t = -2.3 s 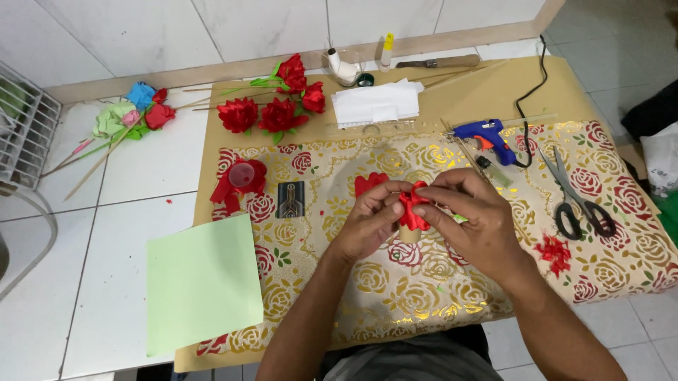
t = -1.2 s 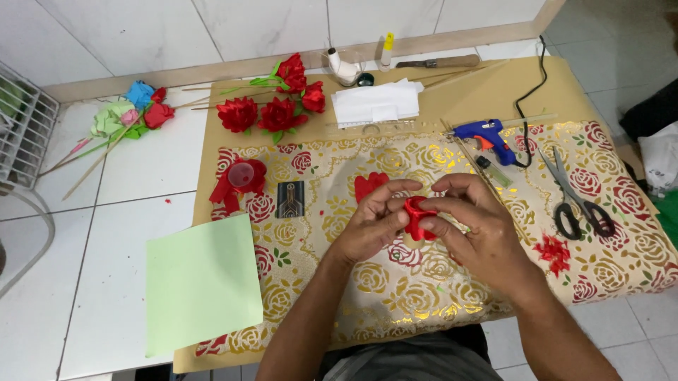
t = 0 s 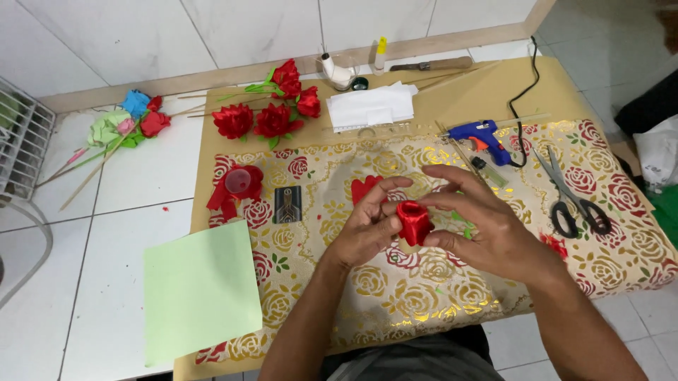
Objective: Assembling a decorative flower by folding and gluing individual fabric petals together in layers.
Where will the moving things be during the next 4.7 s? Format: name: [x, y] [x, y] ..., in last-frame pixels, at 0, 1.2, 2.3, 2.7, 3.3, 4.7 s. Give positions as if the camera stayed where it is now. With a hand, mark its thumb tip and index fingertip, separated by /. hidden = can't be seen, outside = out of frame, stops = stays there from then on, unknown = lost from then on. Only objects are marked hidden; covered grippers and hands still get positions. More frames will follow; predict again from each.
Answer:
red fabric flower on a cardboard tube: [413, 223] [418, 228] [423, 233] [421, 232] [414, 224] [413, 217]
left hand: [398, 222]/[411, 184] [408, 225]/[409, 205] [413, 229]/[420, 223] [410, 223]/[417, 214] [401, 215]/[407, 205] [396, 209]/[404, 188]
right hand: [428, 240]/[421, 202] [427, 231]/[417, 216] [431, 232]/[423, 222] [430, 223]/[425, 217] [423, 239]/[428, 206] [434, 197]/[420, 194]

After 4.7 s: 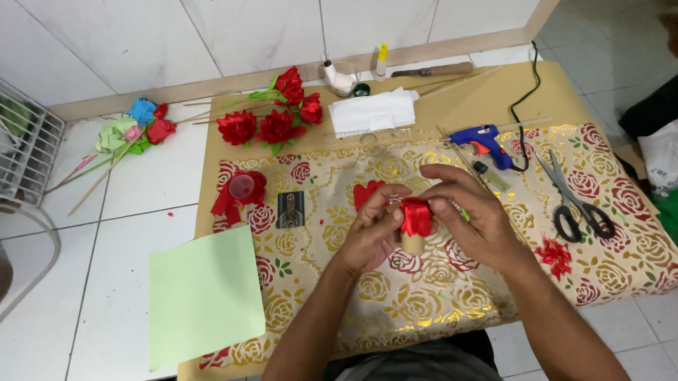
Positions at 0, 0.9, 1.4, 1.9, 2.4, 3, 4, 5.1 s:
left hand: [399, 213]/[407, 193] [394, 200]/[409, 188] [399, 204]/[413, 190] [402, 201]/[415, 192] [405, 204]/[418, 193] [405, 210]/[423, 198] [406, 209]/[418, 196] [395, 201]/[414, 196]
right hand: [435, 201]/[421, 198] [412, 241]/[433, 229] [415, 239]/[435, 235] [410, 238]/[428, 237] [417, 240]/[423, 243] [415, 246]/[416, 250] [411, 249]/[427, 248] [443, 242]/[443, 236]

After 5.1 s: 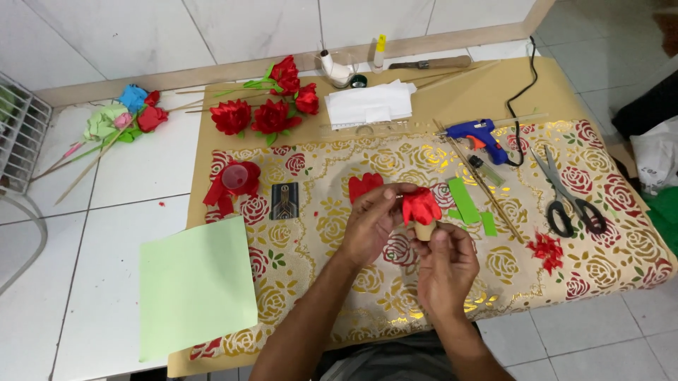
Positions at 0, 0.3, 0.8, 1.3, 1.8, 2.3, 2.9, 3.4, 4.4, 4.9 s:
red fabric flower on a cardboard tube: [422, 211] [425, 210] [422, 212] [420, 211] [415, 203] [413, 203] [414, 203] [417, 185] [400, 266] [403, 254]
left hand: [393, 193]/[413, 188] [407, 202]/[415, 189] [407, 202]/[413, 193] [397, 193]/[415, 190] [397, 188]/[405, 191] [396, 184]/[403, 184] [394, 193]/[405, 176] [387, 189]/[403, 169] [376, 297]/[364, 268] [390, 276]/[368, 243]
right hand: [440, 235]/[440, 230] [441, 230]/[436, 227] [439, 230]/[434, 228] [440, 227]/[437, 226] [432, 222]/[440, 218] [426, 229]/[433, 224] [433, 230]/[437, 226] [433, 194]/[443, 185] [425, 248]/[417, 233] [430, 262]/[432, 251]

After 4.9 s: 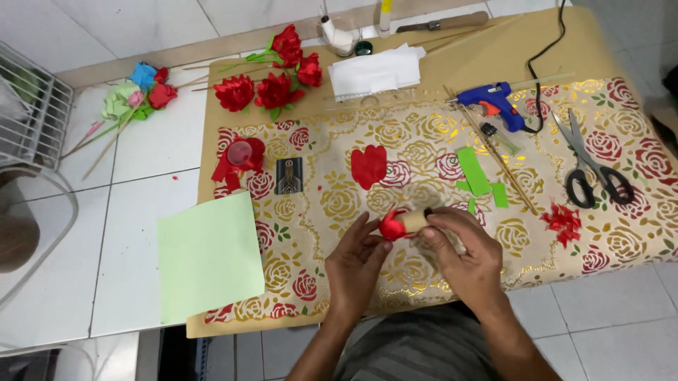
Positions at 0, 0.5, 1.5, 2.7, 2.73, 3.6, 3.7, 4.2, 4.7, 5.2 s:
red fabric flower on a cardboard tube: [400, 223] [419, 219] [435, 232] [461, 237] [463, 237] [462, 238] [462, 236] [462, 235] [452, 234] [464, 223]
left hand: [389, 245]/[368, 214] [392, 218]/[386, 193] [409, 214]/[414, 214] [459, 245]/[467, 208] [456, 247]/[468, 207] [452, 257]/[458, 212] [455, 257]/[457, 206] [461, 253]/[451, 201] [457, 253]/[451, 205] [481, 246]/[452, 217]
right hand: [427, 231]/[429, 219] [435, 256]/[440, 247] [449, 280]/[440, 276] [463, 251]/[468, 231] [462, 251]/[469, 230] [458, 256]/[475, 244] [459, 252]/[474, 242] [465, 276]/[504, 251] [471, 250]/[474, 236] [483, 228]/[478, 212]

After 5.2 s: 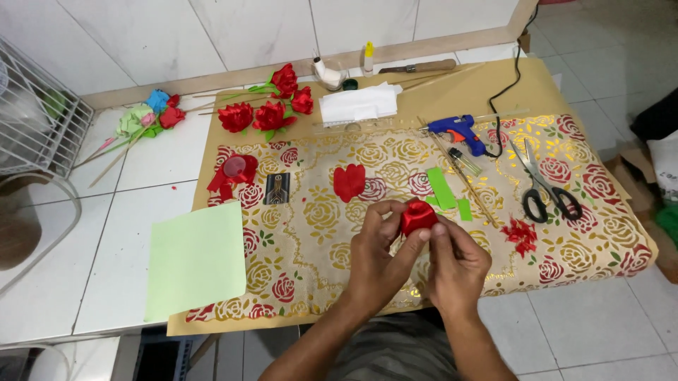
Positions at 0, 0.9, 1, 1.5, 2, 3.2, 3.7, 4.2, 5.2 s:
red fabric flower on a cardboard tube: [418, 219] [409, 222] [411, 223] [414, 224] [408, 218] [416, 100] [464, 127] [456, 121] [424, 92]
blue hot glue gun: [459, 128] [459, 128] [459, 128] [459, 128] [459, 128] [477, 80] [474, 86] [517, 56] [498, 66]
left hand: [426, 233]/[404, 210] [408, 219]/[404, 184] [410, 222]/[410, 190] [390, 224]/[412, 199] [403, 224]/[405, 197] [409, 93]/[415, 78] [461, 124]/[466, 109] [454, 114]/[456, 105] [417, 89]/[422, 74]
right hand: [438, 227]/[435, 215] [429, 231]/[422, 219] [430, 229]/[422, 217] [425, 239]/[432, 222] [419, 240]/[426, 222] [482, 115]/[482, 100] [479, 126]/[480, 105] [508, 101]/[518, 85] [493, 111]/[497, 91]

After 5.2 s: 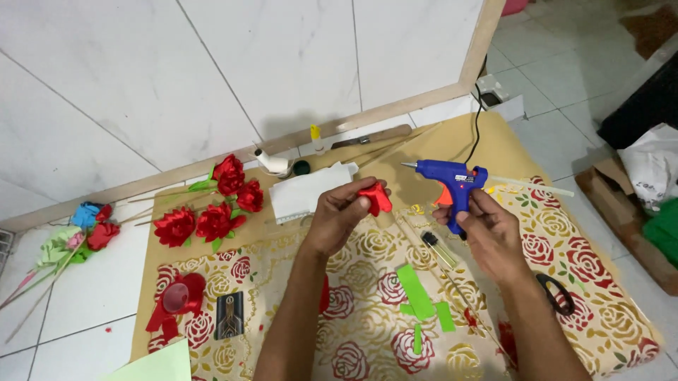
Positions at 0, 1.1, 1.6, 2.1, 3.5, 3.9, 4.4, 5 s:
blue hot glue gun: [453, 182] [436, 196] [433, 196] [439, 200] [437, 204] stops
left hand: [368, 200]/[372, 178] [374, 199]/[377, 177] [375, 199]/[378, 178] [380, 203]/[382, 180] stops
right hand: [458, 216]/[459, 191] [447, 223]/[447, 208] [444, 222]/[445, 208] [442, 224]/[448, 203] [436, 223]/[435, 217] [436, 222]/[438, 220] [438, 228]/[442, 212] [434, 226]/[437, 208]

